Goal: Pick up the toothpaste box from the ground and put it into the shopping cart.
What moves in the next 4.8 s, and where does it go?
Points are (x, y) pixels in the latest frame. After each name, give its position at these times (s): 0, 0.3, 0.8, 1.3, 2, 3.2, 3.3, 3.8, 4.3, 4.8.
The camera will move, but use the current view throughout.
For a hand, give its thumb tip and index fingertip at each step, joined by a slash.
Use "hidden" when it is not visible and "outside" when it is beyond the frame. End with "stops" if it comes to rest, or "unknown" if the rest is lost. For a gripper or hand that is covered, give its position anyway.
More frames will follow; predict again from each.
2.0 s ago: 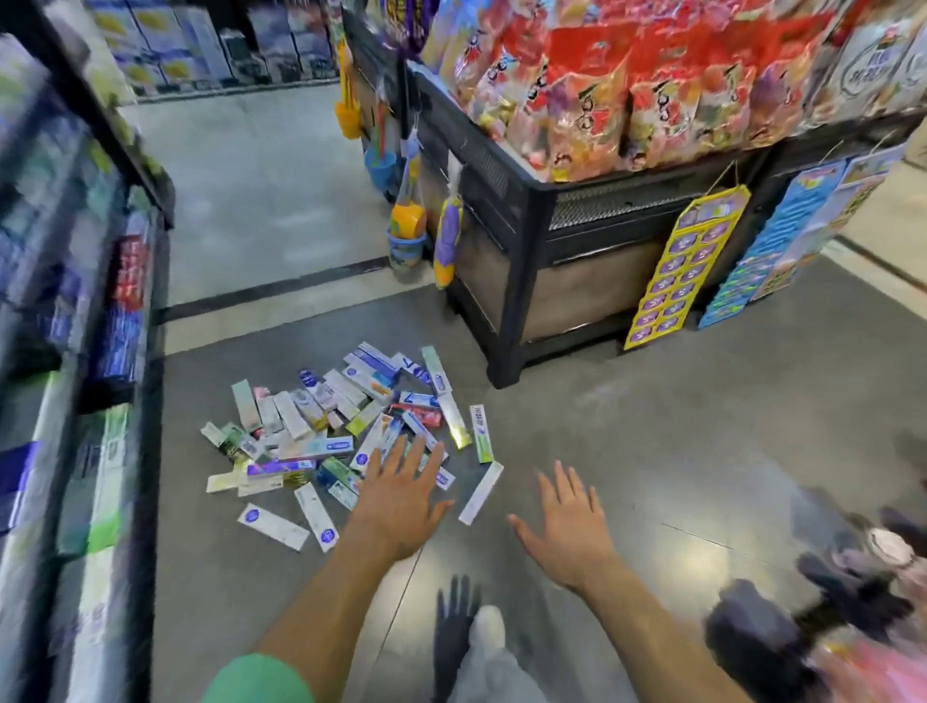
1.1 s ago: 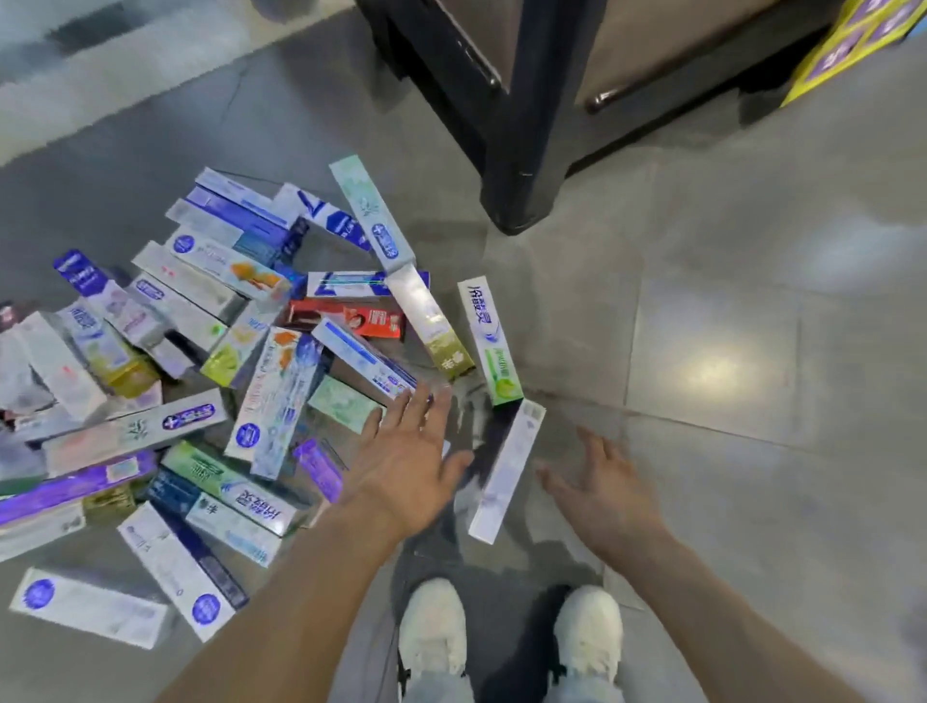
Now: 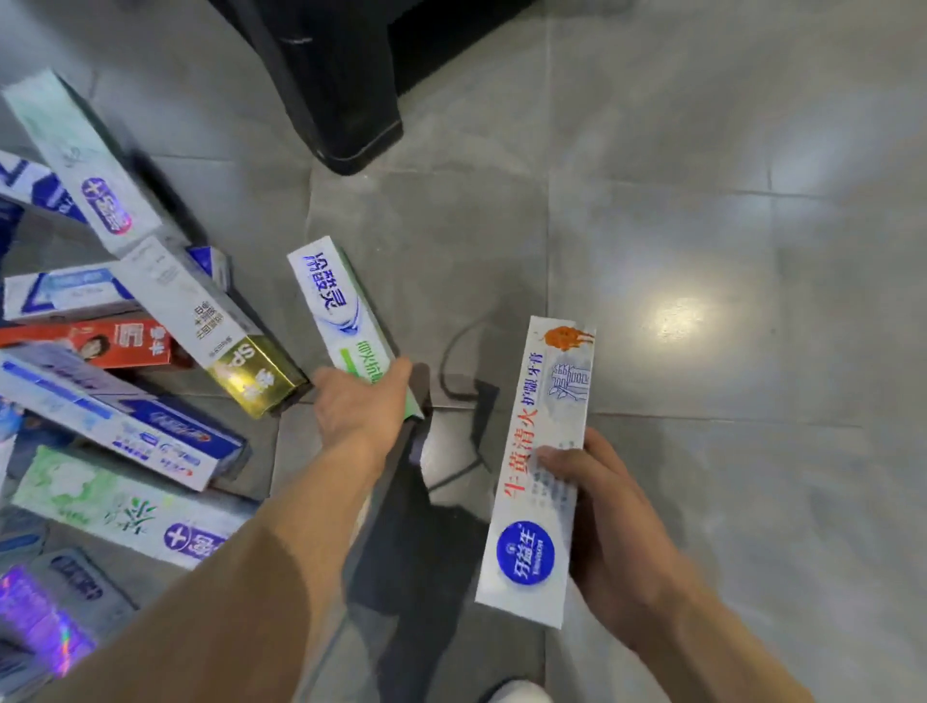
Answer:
white toothpaste box with orange lettering: (537, 467) (604, 400) hidden hidden hidden hidden hidden hidden hidden hidden
white and green toothpaste box with blue lettering: (348, 330) (427, 276) hidden hidden hidden hidden hidden hidden hidden hidden
left hand: (401, 357)/(357, 379) (466, 383)/(419, 342) unknown
right hand: (534, 461)/(538, 422) (599, 416)/(610, 348) unknown

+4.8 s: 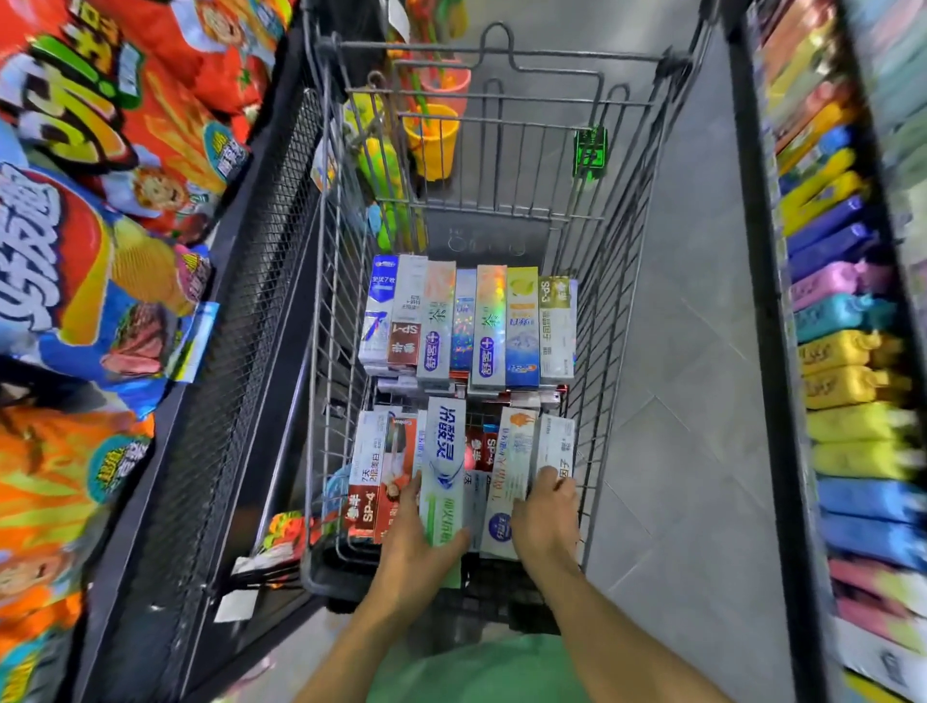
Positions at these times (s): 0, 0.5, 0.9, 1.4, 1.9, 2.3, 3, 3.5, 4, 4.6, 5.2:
white and green toothpaste box with blue lettering: (445, 486) (472, 470) (480, 475) (454, 567) stops
left hand: (469, 536)/(443, 482) (490, 510)/(460, 473) (484, 492)/(456, 460) (556, 570)/(577, 476) outside unknown
right hand: (522, 504)/(539, 482) (530, 526)/(532, 483) (529, 528)/(540, 483) (617, 627)/(675, 562) outside unknown

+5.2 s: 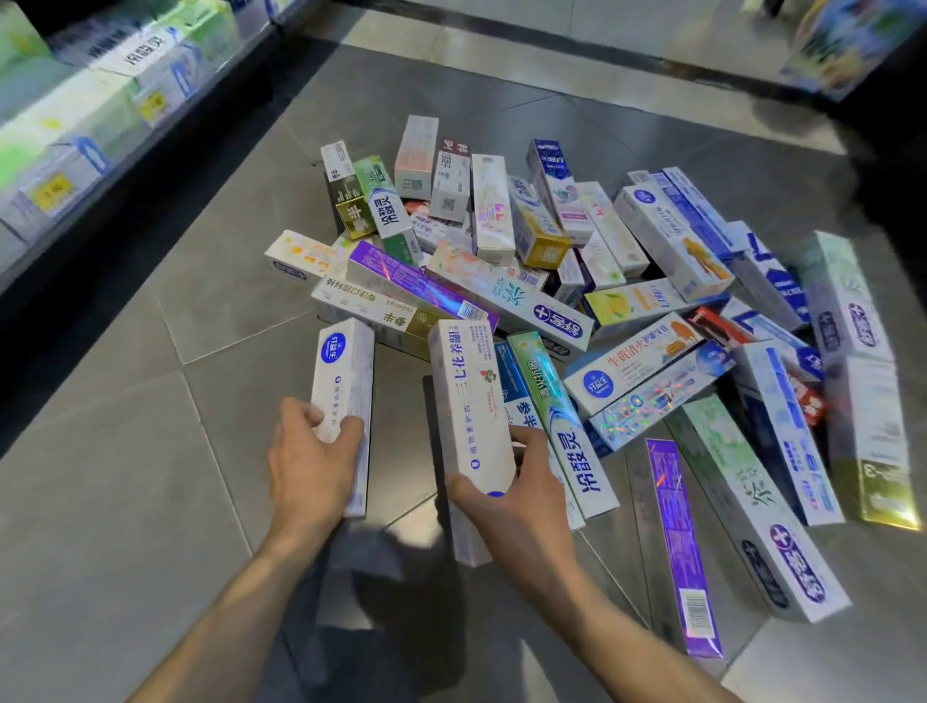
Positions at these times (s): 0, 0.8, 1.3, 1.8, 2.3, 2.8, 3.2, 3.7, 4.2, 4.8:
white toothpaste box with round blue logo: (342, 413) (387, 422) outside hidden hidden hidden hidden hidden hidden hidden
white toothpaste box with round blue logo: (472, 435) (498, 404) outside hidden hidden hidden hidden hidden hidden hidden
left hand: (352, 420)/(318, 424) (401, 411)/(391, 400) unknown
right hand: (450, 473)/(494, 438) (468, 437)/(517, 389) unknown

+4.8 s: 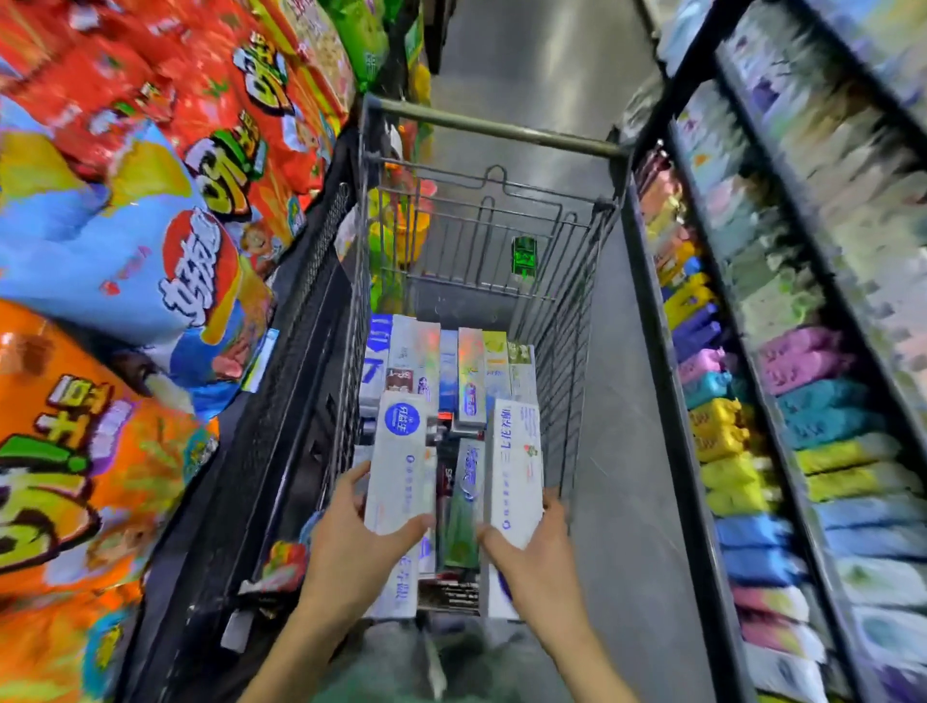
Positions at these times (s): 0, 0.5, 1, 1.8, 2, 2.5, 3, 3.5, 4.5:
white toothpaste box with round blue logo: (397, 502) (380, 469) (392, 471) (414, 463) (418, 465) (415, 457) (415, 457) hidden hidden
white toothpaste box with round blue logo: (513, 504) (466, 512) (444, 509) (441, 516) (440, 515) (434, 507) (434, 507) hidden hidden
left hand: (430, 516)/(379, 465) (403, 497)/(377, 478) (413, 501)/(385, 475) (422, 487)/(402, 476) (425, 487)/(402, 475) (433, 485)/(406, 443) (561, 520)/(552, 469) outside unknown
right hand: (473, 533)/(516, 494) (430, 513)/(467, 485) (411, 499)/(447, 492) (438, 523)/(449, 489) (440, 522)/(450, 486) (458, 509)/(468, 492) (614, 551)/(658, 507) outside unknown

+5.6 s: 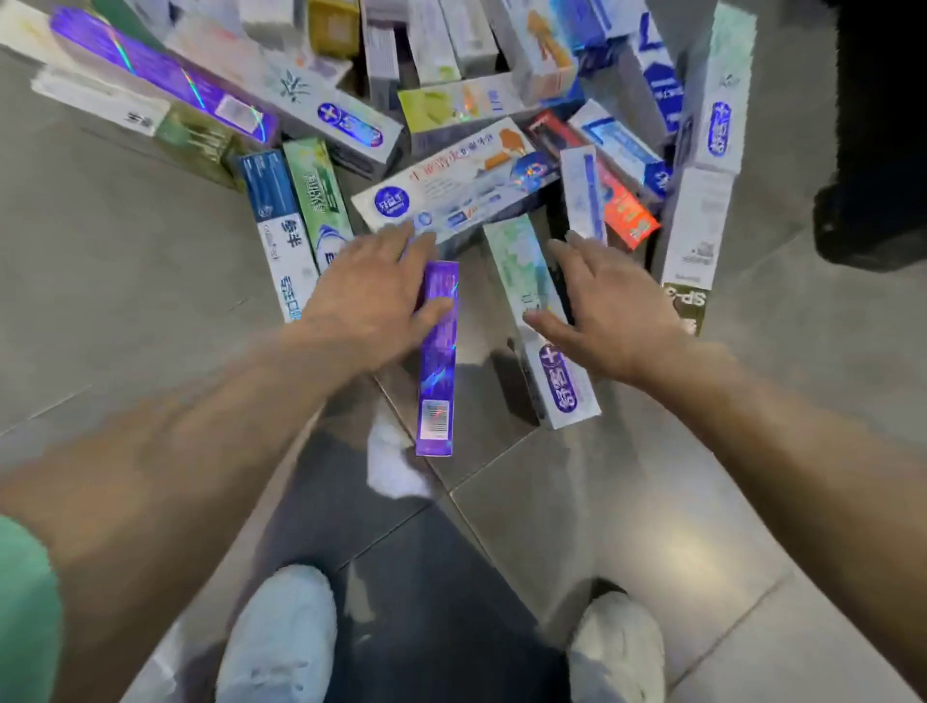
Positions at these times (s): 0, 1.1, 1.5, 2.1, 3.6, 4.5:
shiny white and purple toothpaste box: (437, 358) (437, 358) (437, 369) (509, 205) hidden hidden
pale green floral tea toothpaste box: (540, 322) (532, 333) (583, 255) (668, 201) hidden hidden
left hand: (446, 295)/(426, 223) (451, 214)/(428, 138) (478, 262)/(420, 254) (509, 140)/(499, 157) unknown
right hand: (524, 310)/(556, 237) (498, 343)/(540, 299) (536, 253)/(598, 214) (608, 178)/(673, 171) unknown

